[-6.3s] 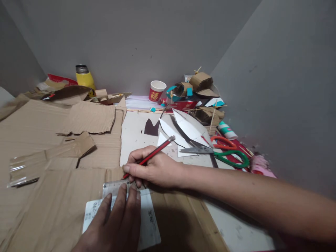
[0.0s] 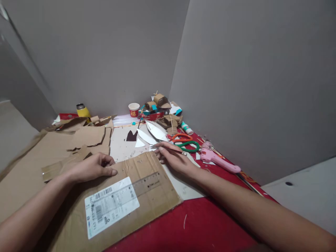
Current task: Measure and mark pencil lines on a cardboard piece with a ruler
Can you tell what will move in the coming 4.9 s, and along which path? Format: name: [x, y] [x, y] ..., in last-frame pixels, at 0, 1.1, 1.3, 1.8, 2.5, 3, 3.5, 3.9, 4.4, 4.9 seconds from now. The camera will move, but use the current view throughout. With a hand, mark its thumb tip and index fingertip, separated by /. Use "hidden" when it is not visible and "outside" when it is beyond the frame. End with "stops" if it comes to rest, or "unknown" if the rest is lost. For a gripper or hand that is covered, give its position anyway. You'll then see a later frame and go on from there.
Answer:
cardboard piece with white shipping label: [113, 203] [120, 181] [119, 180] [123, 177] [123, 183] [124, 184] [123, 187] [122, 186] stops
clear plastic ruler: [129, 193] [131, 153] [130, 148] [155, 121] [128, 163] [130, 163] [128, 164] stops
red and black pencil: [171, 150] [145, 165] [150, 160] [193, 145] [176, 168] [172, 164] stops
left hand: [119, 174]/[114, 174] [107, 164]/[107, 157] [102, 165]/[101, 156] [103, 166]/[98, 154] [106, 174]/[111, 156] [106, 175]/[111, 157] [109, 167]/[110, 156] [107, 166]/[109, 155] stops
right hand: [159, 148]/[155, 148] [140, 168]/[141, 155] [141, 165]/[143, 152] [169, 131]/[170, 130] [150, 160]/[155, 158] [152, 159]/[157, 156] [149, 162]/[156, 157] [149, 161]/[155, 156] [150, 160]/[155, 155] [150, 159]/[155, 158]

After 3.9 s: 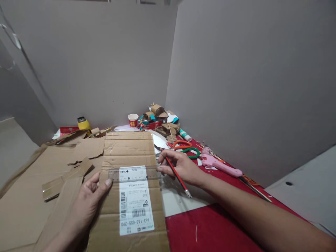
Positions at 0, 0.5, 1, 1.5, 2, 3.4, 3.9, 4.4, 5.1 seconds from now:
cardboard piece with white shipping label: [130, 198] [129, 198] [129, 198] [129, 196] [125, 194] [129, 199] [128, 199] [128, 198] [126, 196]
clear plastic ruler: [134, 174] [134, 174] [133, 175] [133, 175] [138, 160] [133, 181] stops
red and black pencil: [176, 174] [178, 173] [177, 174] [181, 178] [187, 165] [180, 173] [179, 177] [178, 176] [179, 173]
left hand: [115, 178]/[114, 166] [114, 177]/[112, 166] [113, 178]/[113, 168] [112, 177]/[111, 168] [98, 171]/[98, 170] [107, 171]/[108, 168] [115, 179]/[115, 167] stops
right hand: [156, 170]/[161, 165] [156, 169]/[161, 164] [156, 168]/[160, 167] [156, 169]/[161, 174] [160, 159]/[165, 165] [155, 171]/[162, 176] [154, 175]/[163, 179] [154, 174]/[163, 179] [156, 168]/[159, 172]

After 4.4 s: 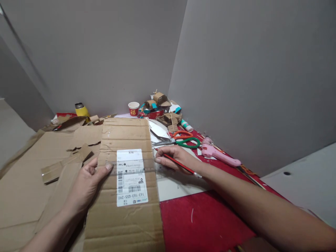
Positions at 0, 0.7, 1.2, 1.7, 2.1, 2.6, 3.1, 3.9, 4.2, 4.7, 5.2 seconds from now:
cardboard piece with white shipping label: [126, 182] [125, 181] [124, 180] [118, 181] [117, 183] [117, 183] [118, 184] [122, 184] [125, 186] [128, 190] [131, 186]
clear plastic ruler: [133, 167] [132, 165] [132, 165] [139, 146] [120, 146] [122, 146] [122, 145] [122, 147] [117, 152] [148, 155] [156, 168]
red and black pencil: [178, 163] [178, 160] [183, 163] [175, 163] [133, 170] [131, 168] [132, 169] [133, 168] [138, 177] [166, 163] [171, 174]
left hand: [113, 165]/[113, 154] [114, 163]/[111, 155] [108, 160]/[109, 154] [95, 158]/[100, 154] [94, 159]/[101, 152] [94, 159]/[101, 151] [95, 159]/[101, 154] [98, 161]/[100, 163] [103, 160]/[108, 161] [114, 167]/[113, 164] [104, 158]/[99, 158]
right hand: [154, 161]/[162, 165] [156, 155]/[158, 159] [156, 163]/[165, 166] [140, 163]/[146, 165] [125, 163]/[124, 152] [128, 161]/[125, 146] [129, 161]/[126, 146] [128, 162]/[125, 149] [126, 172]/[124, 156] [155, 159]/[152, 149] [161, 168]/[162, 164]

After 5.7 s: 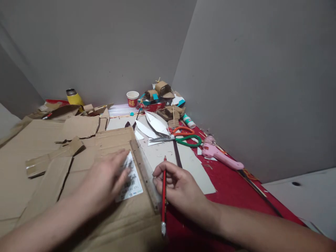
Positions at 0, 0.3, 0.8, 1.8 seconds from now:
red and black pencil: [164, 194] [161, 204] [155, 188] [182, 193]
left hand: [130, 169]/[131, 153] [143, 194]/[147, 171] [138, 168]/[132, 151] [131, 161]/[118, 139]
right hand: [152, 184]/[156, 180] [152, 200]/[156, 198] [158, 233]/[167, 231] [146, 182]/[152, 192]

